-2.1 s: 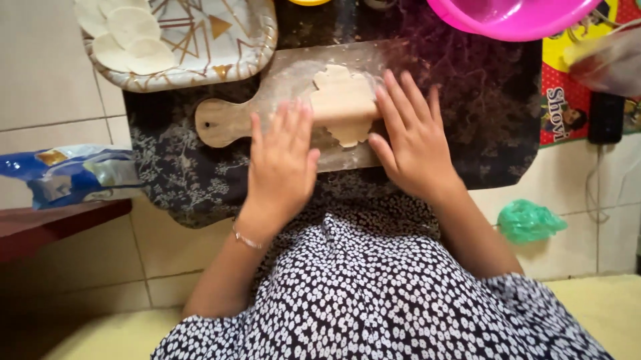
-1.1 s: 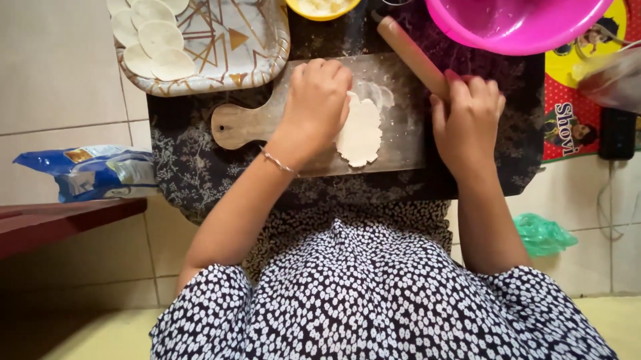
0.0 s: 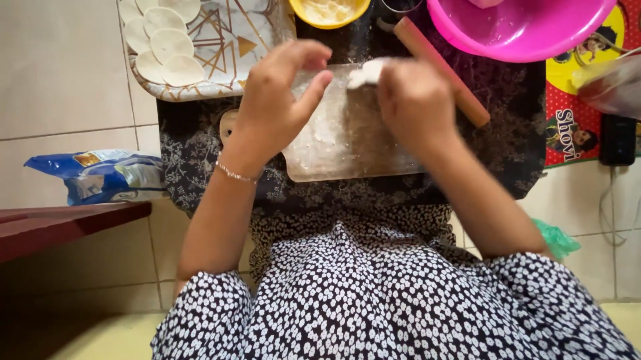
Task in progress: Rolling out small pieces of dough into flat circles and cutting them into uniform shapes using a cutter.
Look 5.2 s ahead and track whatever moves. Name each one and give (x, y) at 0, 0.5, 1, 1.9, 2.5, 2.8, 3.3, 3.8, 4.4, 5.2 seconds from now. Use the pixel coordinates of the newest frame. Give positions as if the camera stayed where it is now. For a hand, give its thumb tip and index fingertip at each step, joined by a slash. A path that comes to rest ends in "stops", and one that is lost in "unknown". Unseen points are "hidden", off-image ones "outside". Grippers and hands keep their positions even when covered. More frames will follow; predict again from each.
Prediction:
wooden rolling pin: (443, 72) (443, 72) (426, 69) (350, 101) (350, 116) (349, 108) (353, 137) (349, 112) (347, 98) (348, 84)
flattened dough sheet: (373, 74) (350, 116) stops
left hand: (329, 75)/(328, 58) (347, 145)/(337, 117) (358, 156)/(353, 120) (327, 77)/(294, 27) (329, 113)/(307, 68) (328, 97)/(306, 54) (336, 153)/(324, 110) (326, 103)/(303, 55) (328, 74)/(290, 25) (319, 38)/outside
right hand: (387, 73)/(389, 90) (382, 134)/(382, 115) (436, 99)/(448, 78) (375, 70)/(382, 39) (376, 102)/(385, 63) (375, 83)/(381, 49) (376, 141)/(383, 102) (377, 87)/(393, 46) (378, 65)/(396, 31) (385, 35)/(412, 17)

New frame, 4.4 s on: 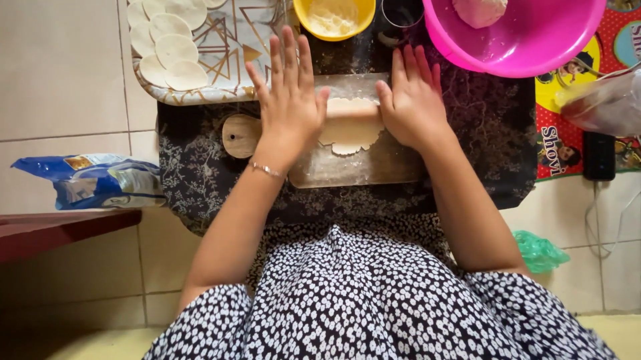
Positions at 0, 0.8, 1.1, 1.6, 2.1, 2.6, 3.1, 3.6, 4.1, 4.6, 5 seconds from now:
wooden rolling pin: (351, 110) (350, 97) (351, 106) (352, 110) (352, 112) (355, 142) (352, 119) (353, 135) (357, 157) (405, 107) (451, 100)
left hand: (332, 86)/(298, 39) (324, 53)/(294, 3) (330, 78)/(299, 27) (329, 82)/(297, 36) (332, 92)/(301, 45) (336, 150)/(314, 107) (334, 107)/(307, 61) (340, 140)/(312, 92) (342, 190)/(324, 142) (343, 130)/(334, 94) (346, 136)/(333, 105)
right hand: (380, 79)/(396, 49) (386, 52)/(411, 37) (384, 76)/(407, 49) (385, 78)/(406, 59) (381, 88)/(404, 55) (383, 143)/(398, 106) (384, 95)/(400, 62) (384, 123)/(394, 89) (379, 168)/(396, 129) (423, 136)/(437, 127) (455, 128)/(476, 125)

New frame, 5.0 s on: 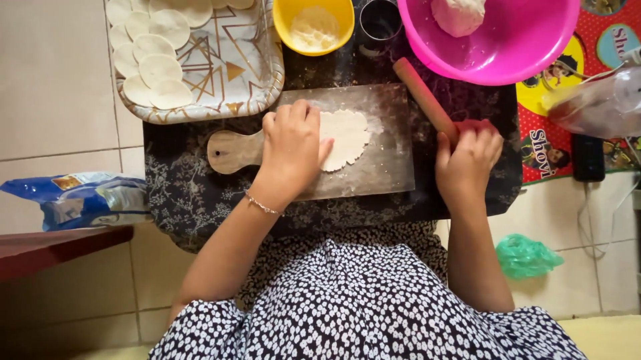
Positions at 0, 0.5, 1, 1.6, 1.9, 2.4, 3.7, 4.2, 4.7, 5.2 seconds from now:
flattened dough sheet: (337, 139) (335, 141) (334, 140) (337, 114) (371, 84) (292, 86) (342, 135) (334, 134) stops
round metal cutter: (380, 22) (380, 22) (380, 22) (380, 22) (380, 22) (380, 22) (373, 25) (369, 106) (345, 125) (340, 124)
left hand: (330, 147)/(315, 117) (324, 130)/(321, 125) (324, 144)/(323, 117) (320, 120)/(321, 97) (346, 92)/(353, 77) (291, 71)/(286, 75) (365, 190)/(350, 124) (341, 159)/(327, 111) (328, 149)/(324, 111) (302, 136)/(307, 111)
right hand: (439, 135)/(460, 132) (353, 128)/(352, 105) (352, 135)/(353, 115) (365, 105)/(367, 103) (396, 80)/(401, 78) (302, 168)/(337, 106) (387, 49)/(381, 56) (390, 133)/(382, 127) (359, 142)/(361, 150) (313, 139)/(322, 117)

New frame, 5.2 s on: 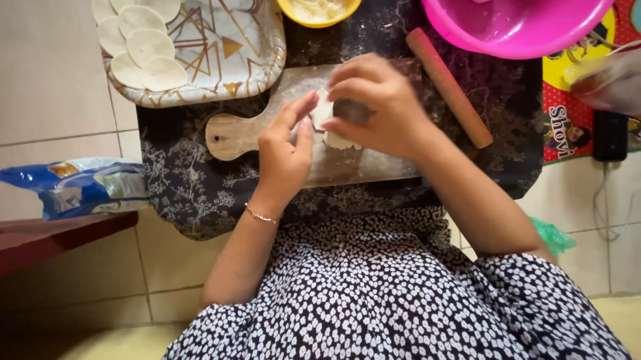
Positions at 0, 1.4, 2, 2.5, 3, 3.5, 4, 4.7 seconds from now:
round metal cutter: (353, 108) (347, 111) (363, 104) (385, 88) (376, 97) (394, 28) (376, 8) (376, 8)
round dough disc: hidden hidden hidden hidden (340, 106) (315, 101) (308, 108) (282, 124)
left hand: (309, 121)/(315, 92) (299, 129)/(309, 99) (306, 129)/(317, 99) (329, 97)/(355, 91) (329, 89)/(357, 90) (319, 97)/(321, 87) (302, 89)/(306, 88) (250, 108)/(293, 105)
right hand: (321, 124)/(331, 99) (324, 108)/(336, 110) (357, 125)/(368, 106) (383, 110)/(393, 108) (370, 119)/(389, 122) (373, 55)/(395, 56) (345, 75)/(358, 61) (299, 121)/(287, 117)

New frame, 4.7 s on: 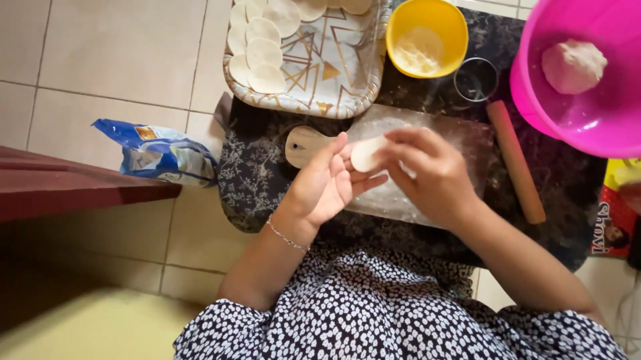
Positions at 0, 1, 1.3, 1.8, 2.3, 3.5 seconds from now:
flattened dough sheet: (418, 160) (418, 160) (418, 160) (418, 160) (418, 154) (414, 132)
round dough disc: (370, 154) (335, 10) (336, 9) (338, 1) (331, 4) (331, 4)
left hand: (346, 132)/(380, 139) outside outside (357, 47)/(345, 12) (392, 159)/(407, 120) (396, 104)/(408, 123)
right hand: (385, 156)/(379, 150) (489, 129)/(489, 124) (487, 131)/(485, 126) (492, 130)/(492, 125) (438, 158)/(451, 135) (462, 118)/(453, 113)

